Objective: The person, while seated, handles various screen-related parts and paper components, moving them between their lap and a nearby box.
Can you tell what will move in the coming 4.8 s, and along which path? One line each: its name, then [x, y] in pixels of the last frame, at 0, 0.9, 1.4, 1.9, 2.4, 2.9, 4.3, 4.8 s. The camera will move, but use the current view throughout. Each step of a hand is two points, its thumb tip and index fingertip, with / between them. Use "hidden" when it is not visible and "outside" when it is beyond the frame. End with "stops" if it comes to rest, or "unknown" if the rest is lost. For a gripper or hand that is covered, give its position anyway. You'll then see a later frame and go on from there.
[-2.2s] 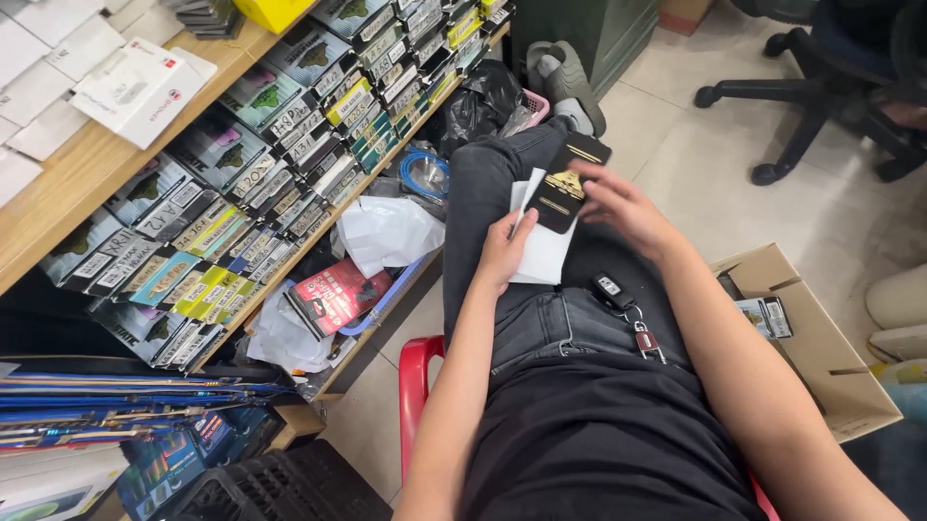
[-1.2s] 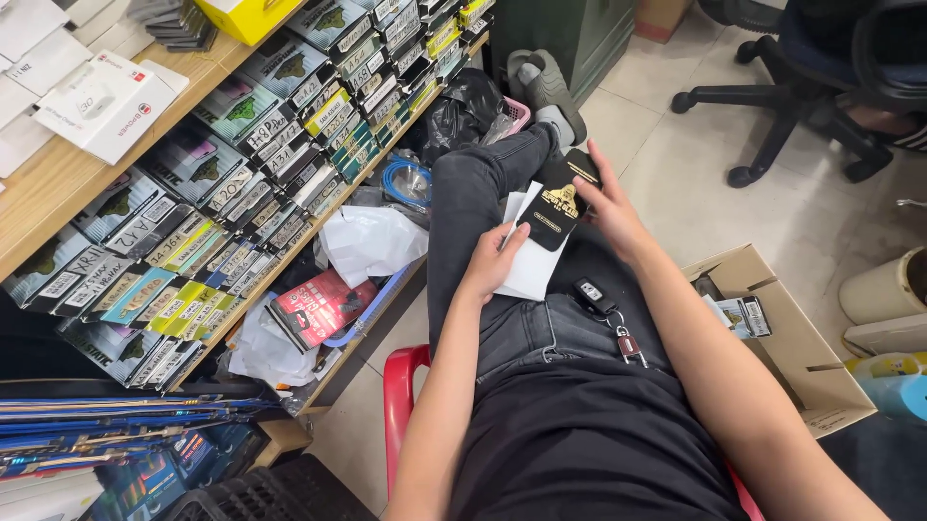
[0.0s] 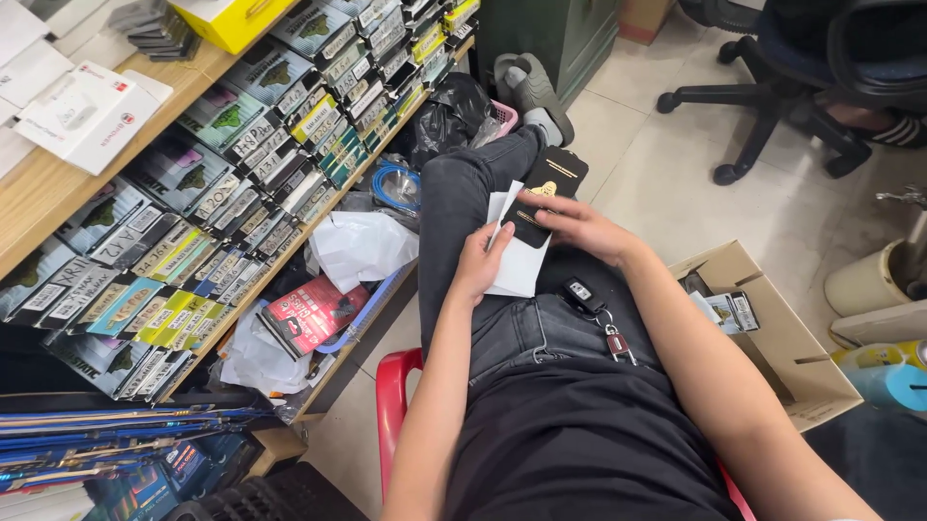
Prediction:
black screen protector with gold logo: [545, 195] [540, 195] [537, 190] [542, 197] [543, 198] [530, 191] [537, 193] [567, 162]
right hand: [536, 214]/[522, 195] [558, 187]/[565, 153] [522, 239]/[503, 212] [536, 206]/[529, 172] [567, 174]/[570, 148] [536, 216]/[527, 190] [538, 192]/[536, 193] [572, 177]/[575, 171]

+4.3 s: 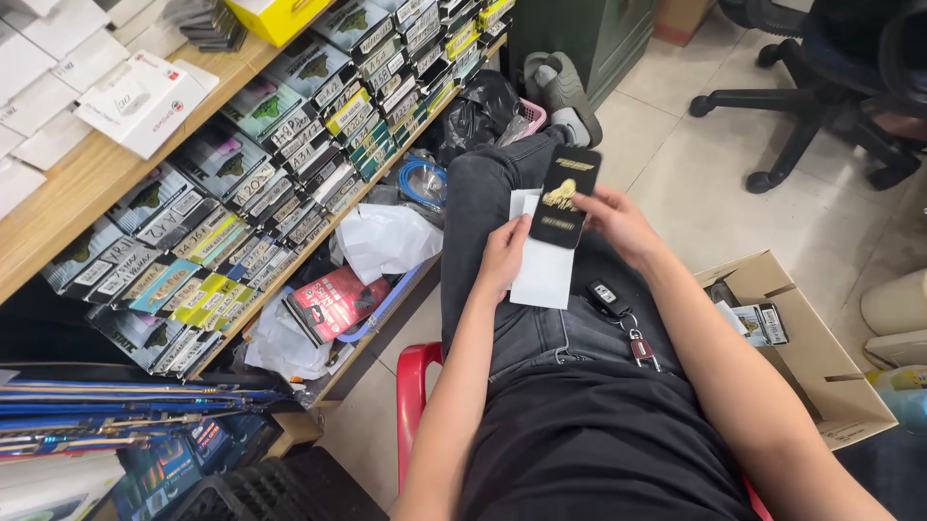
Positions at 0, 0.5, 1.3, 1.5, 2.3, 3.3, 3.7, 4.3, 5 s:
black screen protector with gold logo: [565, 195] [597, 165] [572, 197] [572, 202] hidden hidden hidden hidden hidden
white paper sleeve: [543, 263] [547, 256] [545, 262] [547, 263] [561, 235] [714, 330] [697, 328] [710, 326] [736, 322]
stack of white paper sleeves: [521, 210] [523, 210] [526, 210] [528, 212] [526, 220] [546, 249] [539, 248] [542, 241] [548, 244]
left hand: [536, 215]/[545, 218] [543, 225]/[545, 227] [548, 226]/[550, 229] [550, 229]/[552, 230] [523, 216]/[540, 217] [537, 227]/[558, 228] [530, 231]/[548, 223] [532, 236]/[545, 210] [545, 230]/[544, 202]
right hand: [566, 194]/[564, 195] [601, 181]/[604, 174] [582, 193]/[587, 172] [595, 188]/[597, 166] [583, 196]/[580, 192] [745, 334]/[749, 328] [708, 347]/[722, 338] [625, 165]/[612, 172] [582, 201]/[579, 190]

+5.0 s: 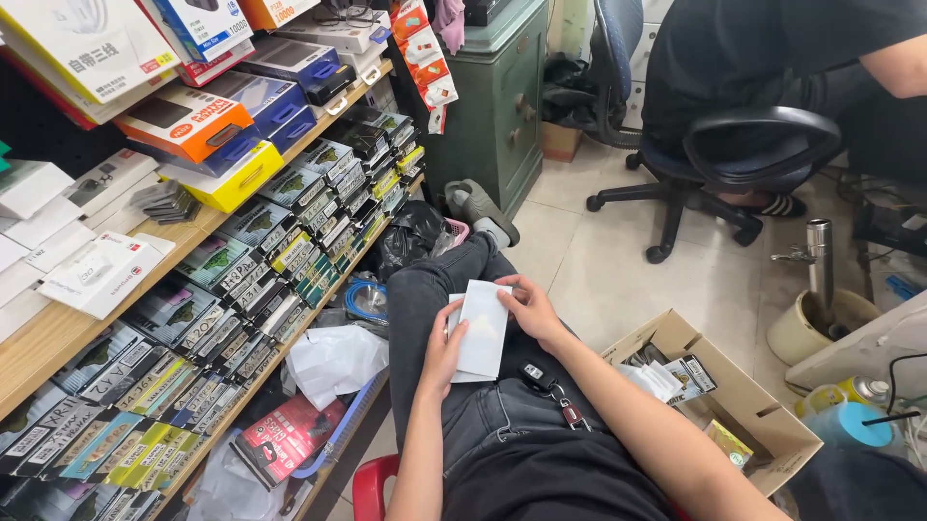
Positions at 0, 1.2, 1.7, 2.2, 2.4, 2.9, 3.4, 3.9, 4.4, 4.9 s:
black screen protector with gold logo: hidden [505, 269] [526, 256] [494, 290] [491, 289] [474, 283] [480, 285] [493, 293] [493, 291] [486, 286]
left hand: [468, 322]/[464, 299] [482, 313]/[463, 311] [481, 317]/[480, 329] [475, 312]/[477, 329] [474, 311]/[476, 328] [456, 309]/[460, 327] [461, 312]/[465, 333] stops
right hand: [499, 292]/[495, 284] [505, 275]/[505, 280] [545, 241]/[544, 250] [505, 268]/[506, 274] [505, 274]/[521, 240] [475, 308]/[461, 302] [471, 314]/[458, 288] [502, 276]/[508, 243] [490, 282]/[487, 255] [475, 312]/[461, 296]

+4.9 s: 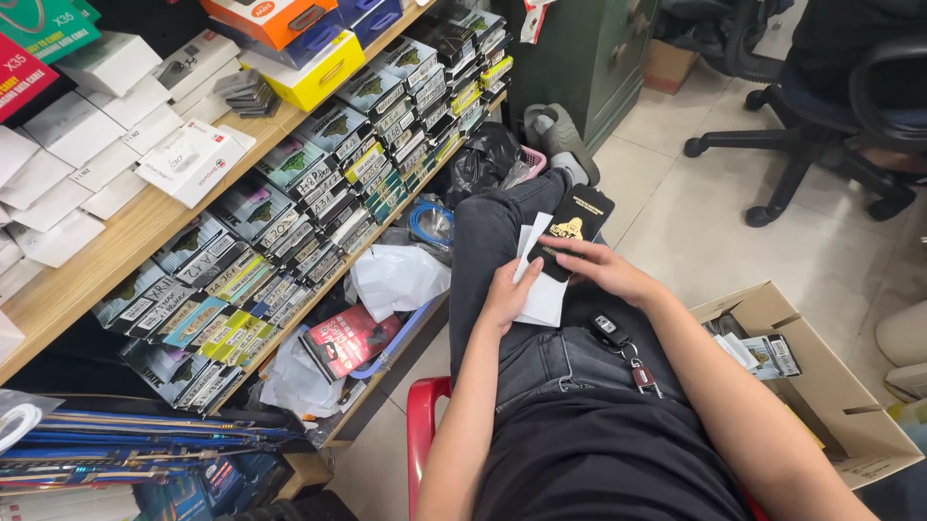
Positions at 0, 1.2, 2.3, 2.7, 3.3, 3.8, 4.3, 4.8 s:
black screen protector with gold logo: [571, 232] [572, 235] [566, 234] [576, 241] [573, 237] [549, 221] [571, 236] [573, 237]
left hand: [547, 256]/[546, 277] [550, 258]/[549, 279] [544, 254]/[546, 275] [553, 260]/[555, 278] [552, 259]/[550, 279] [528, 248]/[534, 265] [550, 258]/[548, 277] [548, 258]/[549, 277]
right hand: [554, 258]/[540, 239] [556, 260]/[541, 238] [547, 281]/[530, 249] [579, 230]/[590, 192] [585, 226]/[594, 189] [556, 280]/[538, 276] [587, 226]/[599, 190] [564, 243]/[552, 222]

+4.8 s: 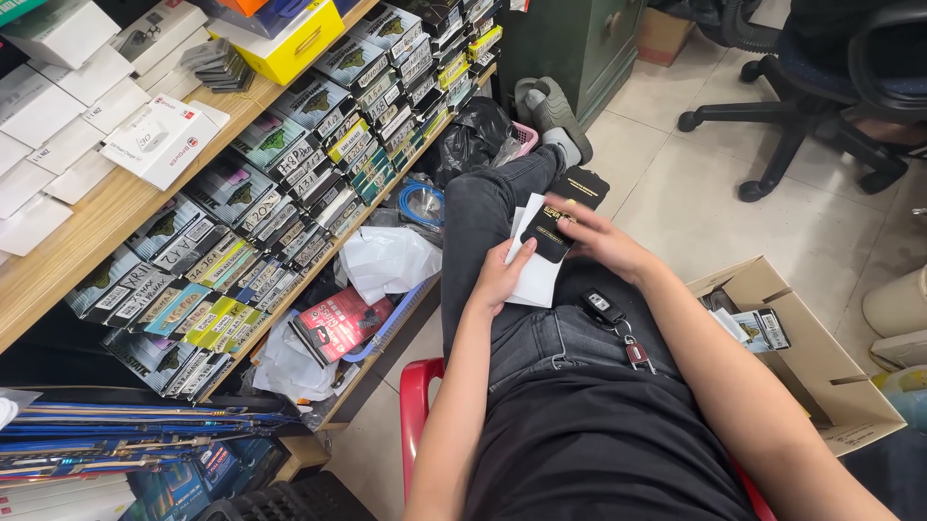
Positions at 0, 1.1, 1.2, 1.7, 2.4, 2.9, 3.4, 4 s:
right hand: [556, 220]/[543, 199] [556, 226]/[554, 189] [540, 256]/[522, 228] [574, 208]/[584, 171] [576, 205]/[584, 170] [553, 230]/[541, 210] [542, 262]/[525, 231] [570, 213]/[559, 185]

